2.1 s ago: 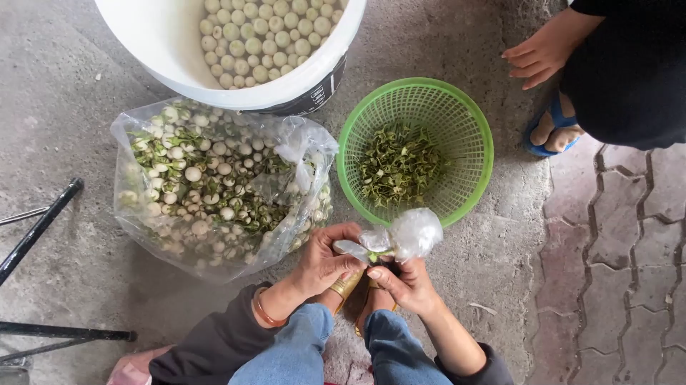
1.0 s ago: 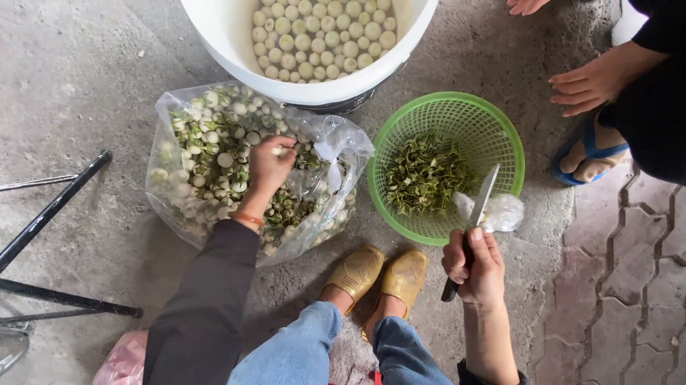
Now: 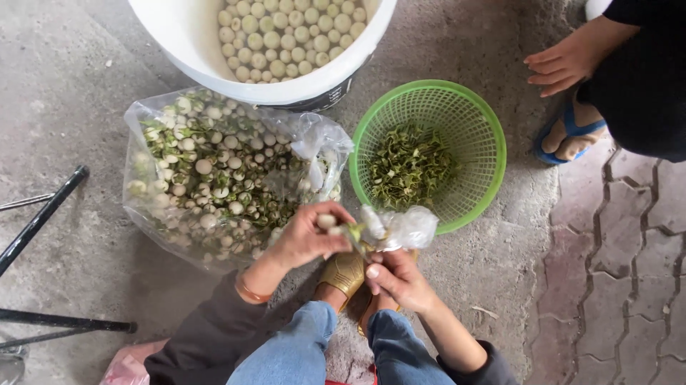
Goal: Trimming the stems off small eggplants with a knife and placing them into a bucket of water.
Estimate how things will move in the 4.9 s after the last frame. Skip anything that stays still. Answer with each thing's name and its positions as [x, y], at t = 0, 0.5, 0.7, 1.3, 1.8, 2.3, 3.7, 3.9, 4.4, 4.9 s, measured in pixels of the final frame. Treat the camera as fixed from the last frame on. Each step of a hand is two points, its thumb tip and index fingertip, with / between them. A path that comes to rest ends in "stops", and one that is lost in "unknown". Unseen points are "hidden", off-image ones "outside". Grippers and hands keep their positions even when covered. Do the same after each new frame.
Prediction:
black-handled knife: [368, 255] [372, 267] [404, 256] [420, 228] [435, 230] [421, 233] [375, 250] [381, 249] [404, 252] [457, 223]
handful of small white eggplants: [332, 226] [348, 248] [365, 252] [308, 177] hidden hidden hidden hidden hidden hidden
small white eggplant: hidden hidden hidden hidden hidden hidden [368, 232] [372, 234] [394, 226] hidden
left hand: [354, 244]/[356, 222] [369, 274]/[364, 255] [376, 270]/[378, 255] [342, 192]/[328, 159] [289, 172]/[289, 166] [320, 192]/[317, 182] [370, 243]/[367, 220] [375, 244]/[371, 223] [390, 228]/[394, 214] [249, 169]/[251, 165]
right hand: [367, 266]/[366, 271] [373, 277]/[371, 253] [410, 261]/[391, 247] [422, 222]/[411, 256] [436, 220]/[428, 252] [422, 223]/[418, 252] [374, 258]/[372, 271] [380, 255]/[379, 259] [404, 251]/[392, 273] [460, 226]/[454, 245]

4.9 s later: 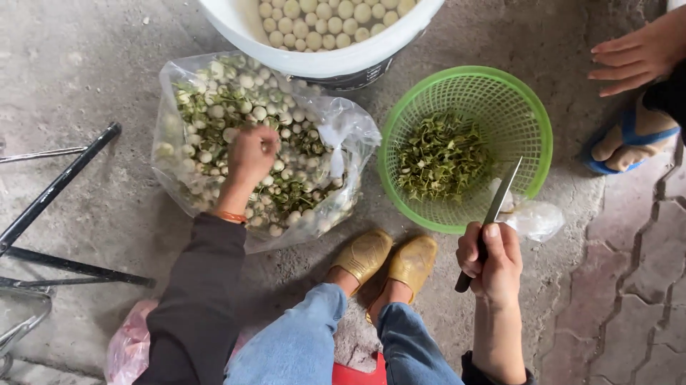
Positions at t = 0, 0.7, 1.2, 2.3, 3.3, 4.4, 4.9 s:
black-handled knife: [488, 222] [387, 243] [411, 244] [418, 231] [428, 246] [443, 231] [395, 249]
handful of small white eggplants: hidden [379, 213] [405, 233] [405, 217] [408, 232] hidden hidden
handful of small white eggplants: hidden hidden hidden hidden hidden [257, 177] [381, 221]
left hand: [275, 144]/[278, 140] [381, 221]/[385, 199] [412, 239]/[413, 226] [409, 220]/[403, 220] [411, 244]/[412, 222] [274, 176]/[262, 167] [388, 232]/[392, 207]
right hand: [490, 226]/[480, 245] [382, 241]/[379, 266] [410, 250]/[409, 259] [419, 246]/[417, 240] [426, 249]/[424, 269] [445, 228]/[436, 249] [390, 255]/[388, 272]

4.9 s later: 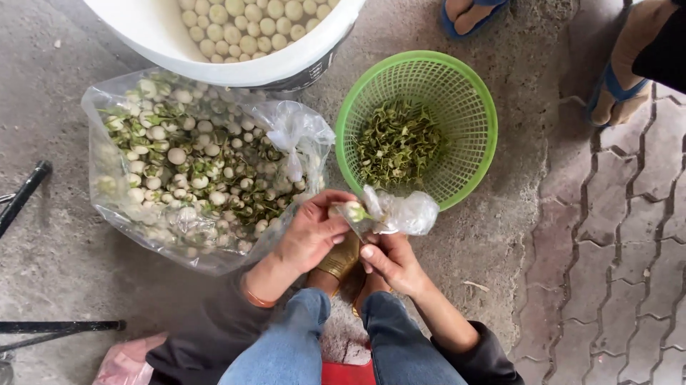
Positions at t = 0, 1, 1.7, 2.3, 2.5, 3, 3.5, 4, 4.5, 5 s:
black-handled knife: [363, 237] [375, 242] [430, 207] [437, 195] [398, 213] [370, 247] [411, 212] [419, 215] [429, 205] [436, 189]
handful of small white eggplants: [346, 212] [350, 225] [280, 200] hidden hidden hidden hidden hidden hidden hidden
handful of small white eggplants: hidden hidden hidden [221, 177] [238, 176] [338, 229] [356, 222] [328, 182] hidden hidden
left hand: [354, 222]/[355, 196] [367, 233]/[367, 214] [283, 181]/[280, 185] [238, 172]/[227, 164] [254, 175]/[249, 144] [366, 240]/[361, 218] [369, 223]/[376, 204] [332, 180]/[342, 158] [248, 172]/[246, 159] [261, 196]/[266, 177]
right hand: [358, 244]/[360, 260] [380, 251]/[375, 244] [429, 207]/[417, 205] [442, 193]/[423, 218] [397, 205]/[384, 226] [366, 255]/[361, 243] [409, 217]/[415, 177] [419, 213]/[400, 219] [428, 202]/[421, 232] [411, 184]/[408, 212]

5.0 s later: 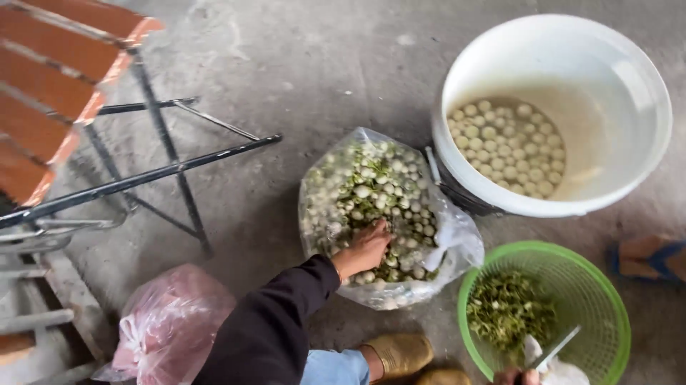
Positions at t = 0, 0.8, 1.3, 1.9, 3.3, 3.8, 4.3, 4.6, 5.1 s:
black-handled knife: [533, 366] [466, 356] [480, 362] [484, 373] [486, 345] [450, 366] [456, 371] [459, 372] [525, 377]
small white eggplant: hidden [473, 330] [477, 347] [481, 345] hidden hidden hidden hidden hidden
handful of small white eggplants: hidden hidden hidden hidden [400, 240] [441, 343] [452, 353] [451, 354] [473, 353]
left hand: [377, 252]/[390, 243] [472, 336]/[480, 322] [474, 351]/[481, 339] [481, 352]/[485, 337] [402, 251]/[405, 235] [448, 361]/[444, 342] [454, 360]/[452, 354] [457, 362]/[456, 355] [470, 356]/[480, 348]
right hand: [510, 343]/[490, 364] [462, 359]/[453, 348] [478, 366]/[475, 362] [484, 372]/outside [485, 345]/[466, 361] [440, 365]/[446, 352] [446, 370]/[461, 358] [459, 379]/[458, 379] [532, 377]/outside

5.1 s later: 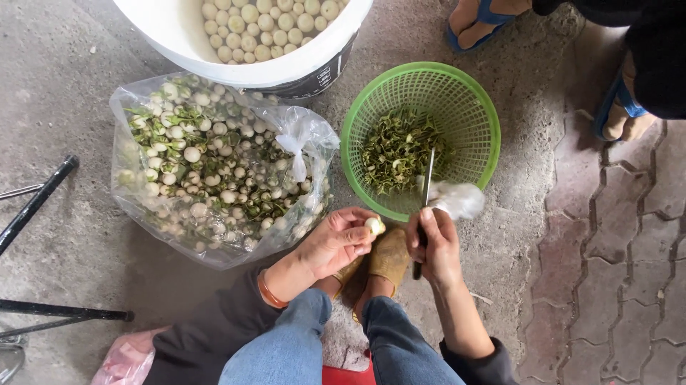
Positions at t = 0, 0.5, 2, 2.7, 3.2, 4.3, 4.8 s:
black-handled knife: [423, 211] [396, 233] [402, 212] [369, 256] [410, 216] [389, 219] [393, 219]
handful of small white eggplants: hidden hidden [246, 173] [345, 235] [353, 223] hidden hidden
left hand: [370, 232]/[378, 217] [371, 223]/[381, 213] [250, 173]/[253, 162] [366, 253]/[360, 240] [355, 229]/[366, 221] [263, 195]/[258, 189] [257, 177]/[260, 159]
right hand: [427, 207]/[414, 229] [398, 234]/[387, 256] [401, 210]/[395, 239] [365, 261]/[363, 250] [413, 212]/[404, 227] [390, 215]/[383, 239] [392, 212]/[384, 230]

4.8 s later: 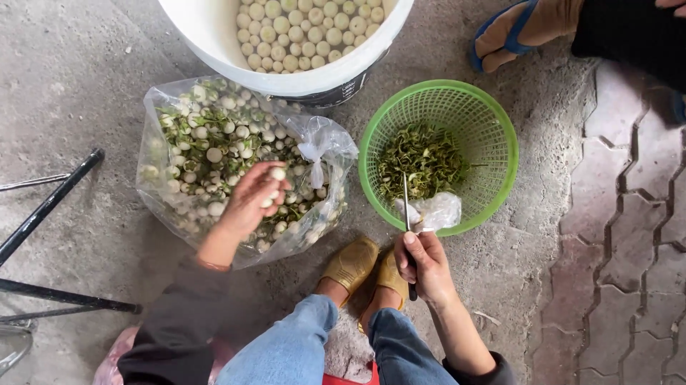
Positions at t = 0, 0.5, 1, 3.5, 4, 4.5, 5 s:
black-handled knife: [408, 232] [375, 249] [393, 244] hidden [428, 232] [418, 240] [419, 233]
handful of small white eggplants: [273, 185] [360, 227] [371, 235] hidden hidden hidden hidden
left hand: [276, 182]/[281, 165] [371, 237]/[376, 219] [382, 238]/[387, 224] [390, 227]/[399, 211] [410, 232]/[412, 216] [397, 213]/[404, 204] [395, 227]/[400, 210]
right hand: [409, 226]/[400, 243] [372, 251]/[369, 268] [399, 253]/[390, 249] unknown

